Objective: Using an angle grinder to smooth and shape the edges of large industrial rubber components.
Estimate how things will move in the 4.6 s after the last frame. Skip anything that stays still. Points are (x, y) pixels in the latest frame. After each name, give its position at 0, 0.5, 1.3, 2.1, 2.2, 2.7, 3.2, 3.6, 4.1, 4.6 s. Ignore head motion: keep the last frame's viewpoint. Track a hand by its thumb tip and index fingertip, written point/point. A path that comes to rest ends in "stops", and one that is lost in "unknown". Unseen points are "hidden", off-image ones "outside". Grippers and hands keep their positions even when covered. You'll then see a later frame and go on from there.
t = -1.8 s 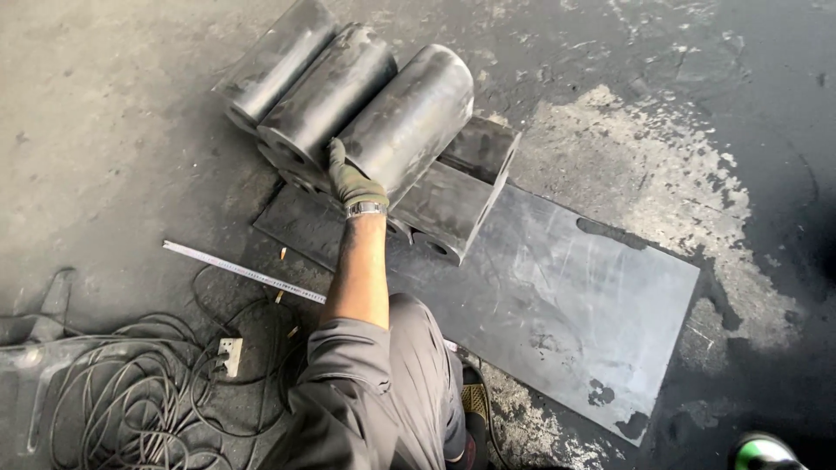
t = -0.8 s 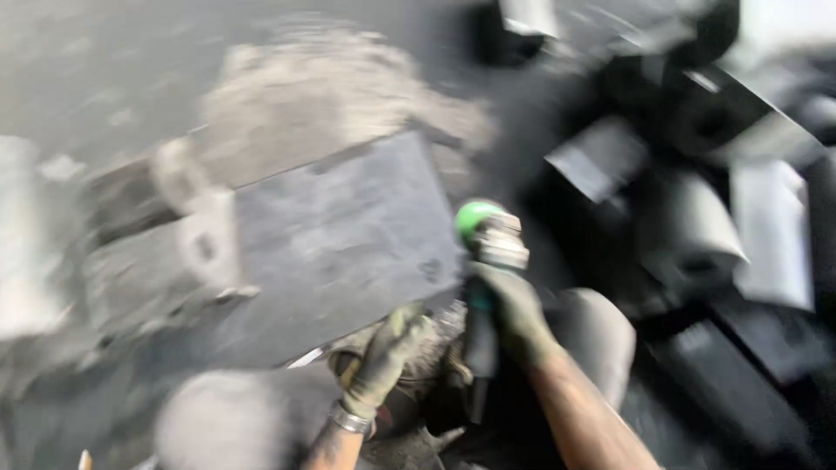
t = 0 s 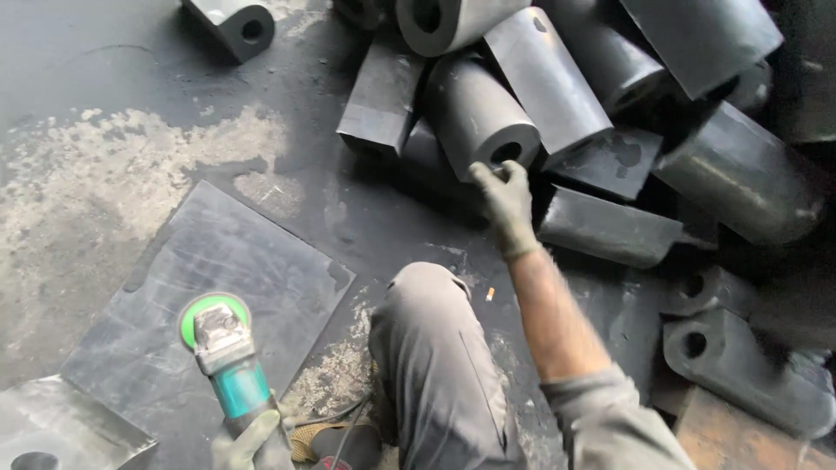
teal angle grinder with green disc: (235, 372) (246, 407) (234, 431) (165, 453) (153, 453) (139, 455) (133, 450) (135, 447) (297, 410) (380, 386)
dark rubber D-shaped block with bore: (481, 117) (482, 144) hidden hidden (413, 245) (329, 302) (327, 309) (290, 319) (270, 335) (270, 335)
left hand: (267, 416)/(266, 396) (274, 445)/(281, 429) (260, 459)/(276, 440) outside/(214, 448) (182, 468)/(204, 446) (164, 469)/(188, 438) (165, 464)/(186, 434) (172, 465)/(192, 434) outside/(328, 431) (427, 447)/(427, 419)

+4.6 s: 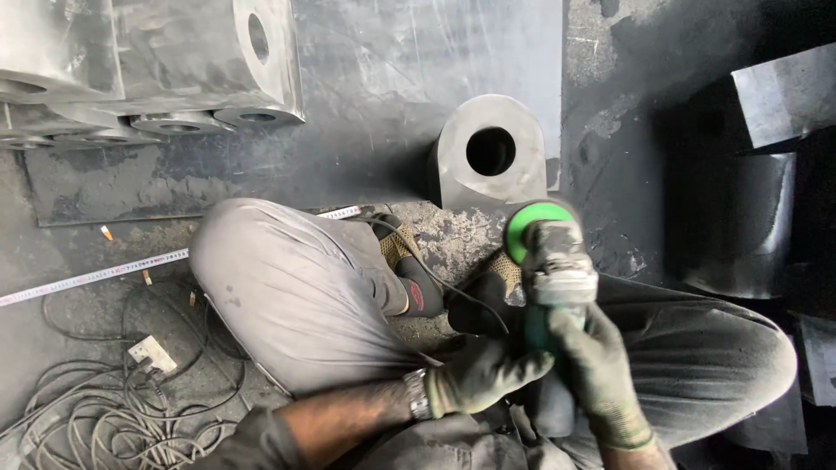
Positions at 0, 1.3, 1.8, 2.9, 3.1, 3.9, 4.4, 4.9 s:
teal angle grinder with green disc: (555, 307) (513, 283) (513, 276) (497, 244) (527, 271) (583, 296) (544, 283) (526, 287)
left hand: (529, 376)/(547, 359) (495, 360)/(513, 337) (498, 354)/(516, 333) (490, 326)/(506, 305) (509, 335)/(525, 321) (567, 381)/(553, 360) (534, 345)/(521, 357) (516, 361)/(496, 358)
right hand: (565, 318)/(553, 295) (516, 283)/(508, 268) (516, 279)/(510, 265) (488, 256)/(486, 240) (522, 270)/(518, 256) (606, 299)/(584, 289) (546, 289)/(536, 290) (515, 292)/(504, 293)

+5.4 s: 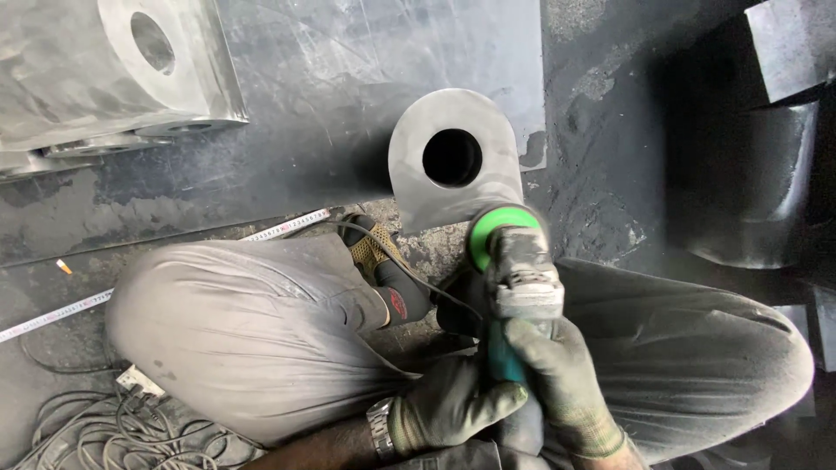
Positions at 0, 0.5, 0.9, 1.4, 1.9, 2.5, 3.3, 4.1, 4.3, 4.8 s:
teal angle grinder with green disc: (521, 317) (531, 316) (514, 317) (489, 320) (482, 317) (500, 309) (590, 323) (508, 298) (541, 308) (535, 303)
left hand: (514, 401)/(505, 385) (523, 396)/(504, 387) (513, 394)/(503, 384) (498, 396)/(498, 370) (490, 396)/(480, 382) (500, 386)/(497, 373) (564, 404)/(557, 352) (524, 396)/(541, 375) (534, 383)/(548, 354) (527, 364)/(526, 351)
right hand: (507, 331)/(498, 325) (519, 330)/(508, 331) (504, 337)/(498, 333) (480, 337)/(477, 325) (477, 337)/(473, 325) (489, 323)/(481, 322) (618, 328)/(591, 307) (493, 322)/(494, 301) (552, 328)/(548, 306) (529, 326)/(523, 311)

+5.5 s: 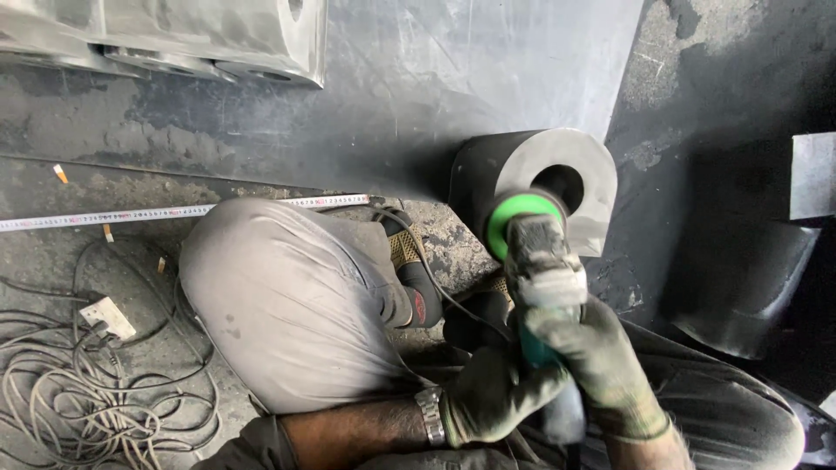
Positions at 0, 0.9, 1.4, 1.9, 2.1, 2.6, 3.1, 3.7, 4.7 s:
teal angle grinder with green disc: (545, 307) (599, 351) (573, 347) (578, 349) (582, 341) (588, 343) (585, 348) (614, 328) (587, 313)
left hand: (558, 391)/(562, 382) (536, 151)/(544, 102) (558, 161)/(569, 112) (564, 128)/(568, 118) (561, 130)/(566, 120) (562, 132)/(567, 121) (560, 131)/(565, 120) (562, 130)/(565, 118) (553, 123)/(554, 118)
right hand: (549, 327)/(538, 305) (594, 366)/(586, 351) (561, 364)/(552, 345) (570, 368)/(563, 348) (575, 365)/(568, 342) (580, 362)/(574, 340) (576, 366)/(572, 338) (607, 354)/(596, 328) (580, 329)/(570, 310)

